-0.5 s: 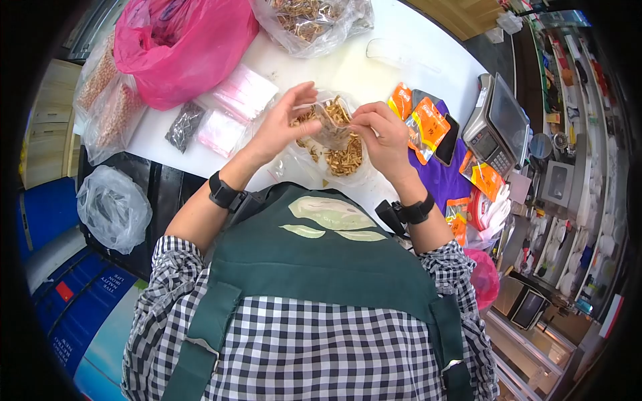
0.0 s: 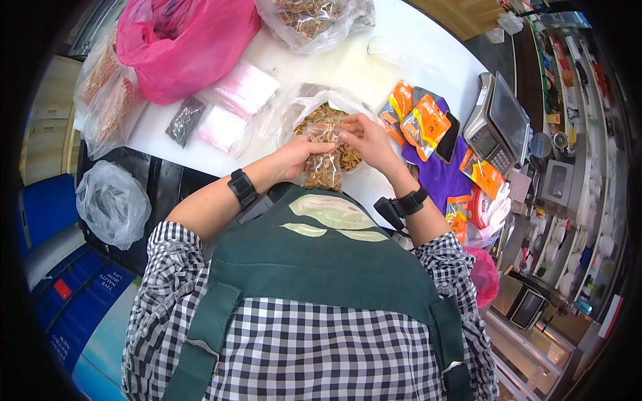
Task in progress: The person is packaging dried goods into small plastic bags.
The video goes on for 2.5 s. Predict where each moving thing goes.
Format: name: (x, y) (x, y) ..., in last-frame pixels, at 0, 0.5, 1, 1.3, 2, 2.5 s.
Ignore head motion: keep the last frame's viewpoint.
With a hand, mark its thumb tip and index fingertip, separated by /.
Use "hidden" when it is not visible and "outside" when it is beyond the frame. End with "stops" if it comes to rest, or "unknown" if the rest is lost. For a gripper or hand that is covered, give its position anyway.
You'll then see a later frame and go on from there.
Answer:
small clear zip bag of dried goods: (323, 158) (323, 158) (324, 160) (324, 160) (333, 127) (334, 117)
left hand: (335, 145)/(337, 140) (331, 139)/(336, 137) (326, 135)/(335, 138) (327, 140)/(335, 143) (323, 109)/(339, 109) (325, 96)/(345, 84)
right hand: (340, 135)/(344, 123) (339, 134)/(336, 130) (338, 135)/(339, 143) (339, 136)/(337, 142) (355, 128)/(360, 121) (364, 116)/(372, 119)

